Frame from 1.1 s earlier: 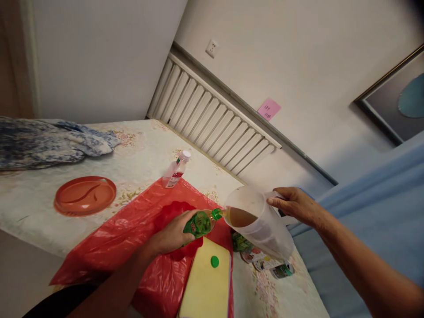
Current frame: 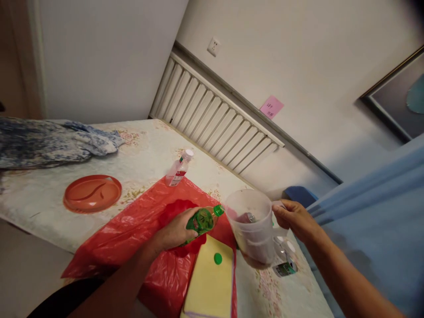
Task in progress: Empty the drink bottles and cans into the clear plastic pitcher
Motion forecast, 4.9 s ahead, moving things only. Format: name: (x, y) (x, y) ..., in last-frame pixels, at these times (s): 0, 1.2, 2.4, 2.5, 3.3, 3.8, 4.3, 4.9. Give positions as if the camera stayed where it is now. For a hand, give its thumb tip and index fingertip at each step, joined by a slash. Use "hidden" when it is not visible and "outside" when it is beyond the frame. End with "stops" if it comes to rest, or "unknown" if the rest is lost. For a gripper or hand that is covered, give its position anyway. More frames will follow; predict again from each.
clear plastic pitcher: (254, 229) (209, 200) (203, 206) stops
green tea bottle: (201, 222) (186, 229) (220, 274) (220, 273) (220, 272) (222, 271) (244, 277) (316, 293)
green bottle cap: (218, 258) (218, 258) (262, 249) (261, 248) (258, 248) (259, 247) (283, 261) (356, 287)
left hand: (193, 234)/(207, 211) (181, 243)/(193, 209) (219, 281)/(234, 250) (219, 281)/(234, 250) (221, 281)/(235, 251) (222, 281)/(235, 249) (226, 271)/(225, 244) (216, 266)/(218, 259)
right hand: (272, 204)/(282, 218) (235, 208)/(224, 220) (258, 256)/(253, 247) (258, 255)/(254, 248) (255, 245)/(259, 256) (256, 253)/(250, 245) (255, 286)/(258, 265) (323, 292)/(324, 284)

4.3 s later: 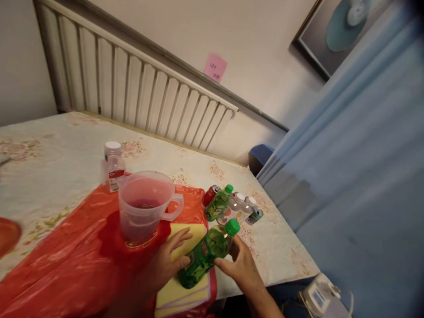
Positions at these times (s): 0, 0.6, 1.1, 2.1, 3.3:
green tea bottle: (207, 254) (272, 231) (265, 221) (253, 217) (252, 215)
green bottle cap: (233, 227) (292, 216) (280, 207) (264, 204) (262, 202)
left hand: (188, 258)/(188, 230) (186, 252)/(188, 244) stops
right hand: (214, 260)/(217, 238) (276, 229)/(278, 221) (268, 219)/(271, 210) (252, 231)/(253, 226) (252, 229)/(253, 224)

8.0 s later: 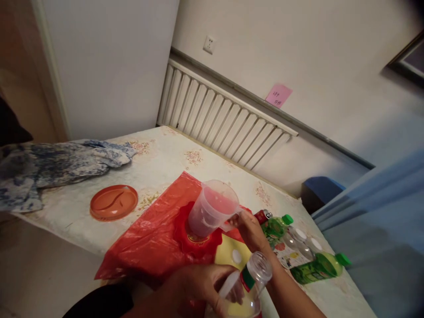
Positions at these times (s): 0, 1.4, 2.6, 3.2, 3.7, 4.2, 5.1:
clear plastic pitcher: (211, 210) (271, 222) (273, 221) (273, 218) (275, 217) (276, 217) (279, 215)
clear bottle with red and green label: (240, 290) (212, 215) stops
left hand: outside/(247, 294) (207, 229)/(213, 208) (214, 229)/(217, 214) stops
right hand: (241, 211)/(236, 222) (304, 195)/(313, 214) (281, 191)/(296, 202) (276, 187)/(292, 198) (277, 185)/(292, 195) (277, 184)/(292, 194) (278, 183)/(296, 191)

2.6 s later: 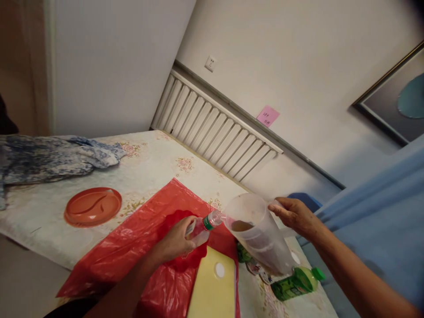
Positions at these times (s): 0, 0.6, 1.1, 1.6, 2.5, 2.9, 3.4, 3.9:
clear plastic pitcher: (258, 233) (259, 230) (261, 230) (262, 229) (265, 227) (265, 227) (258, 231) (246, 230)
right hand: (267, 205)/(280, 216) (263, 201)/(276, 212) (264, 199)/(277, 210) (263, 198)/(276, 209) (264, 197)/(280, 206) (265, 196)/(278, 205) (264, 201)/(278, 212) (272, 204)/(277, 221)

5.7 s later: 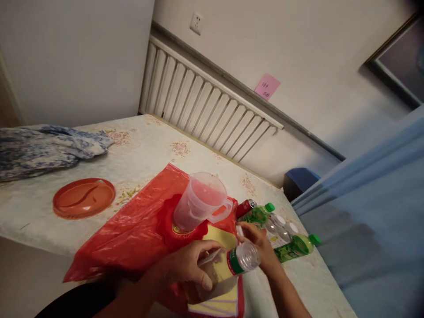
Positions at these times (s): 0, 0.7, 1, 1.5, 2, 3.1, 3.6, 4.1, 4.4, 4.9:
clear bottle with red and green label: (222, 268) (220, 262) (225, 262) (232, 262) (271, 279) (316, 264) (308, 257) stops
white bottle cap: (240, 232) (254, 238) (253, 241) (264, 242) (303, 269) (341, 256) (331, 249) stops
left hand: (210, 291)/(226, 254) (212, 275)/(226, 243) unknown
right hand: (238, 236)/(236, 226) (255, 248)/(246, 230) (251, 251)/(243, 233) (252, 274)/(251, 240) (277, 303)/(272, 271) (320, 267)/(320, 261) (313, 260)/(316, 252) (314, 282)/(309, 275) (291, 299)/(283, 289) (287, 300)/(279, 291)

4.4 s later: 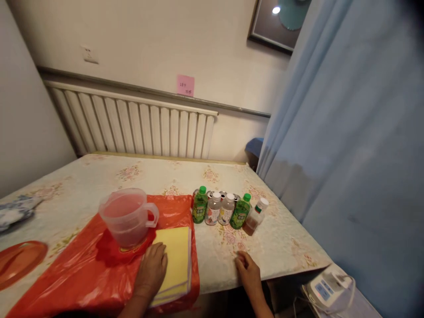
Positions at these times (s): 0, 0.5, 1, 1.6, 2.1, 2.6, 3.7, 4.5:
clear bottle with red and green label: (255, 217) (255, 217) (255, 217) (255, 217) (255, 217) (255, 217) (255, 215) (196, 249)
white bottle cap: (264, 202) (264, 202) (264, 202) (264, 202) (264, 202) (264, 202) (262, 202) (182, 237)
left hand: (164, 253)/(166, 246) (162, 256)/(166, 248) (162, 256)/(166, 249) (164, 250)/(163, 236) (161, 257)/(157, 228) (163, 258)/(158, 229) (184, 261)/(189, 252) (185, 242)/(192, 224)
right hand: (239, 258)/(237, 253) (236, 261)/(234, 257) (236, 261)/(234, 257) (219, 253)/(218, 245) (191, 248)/(192, 219) unknown

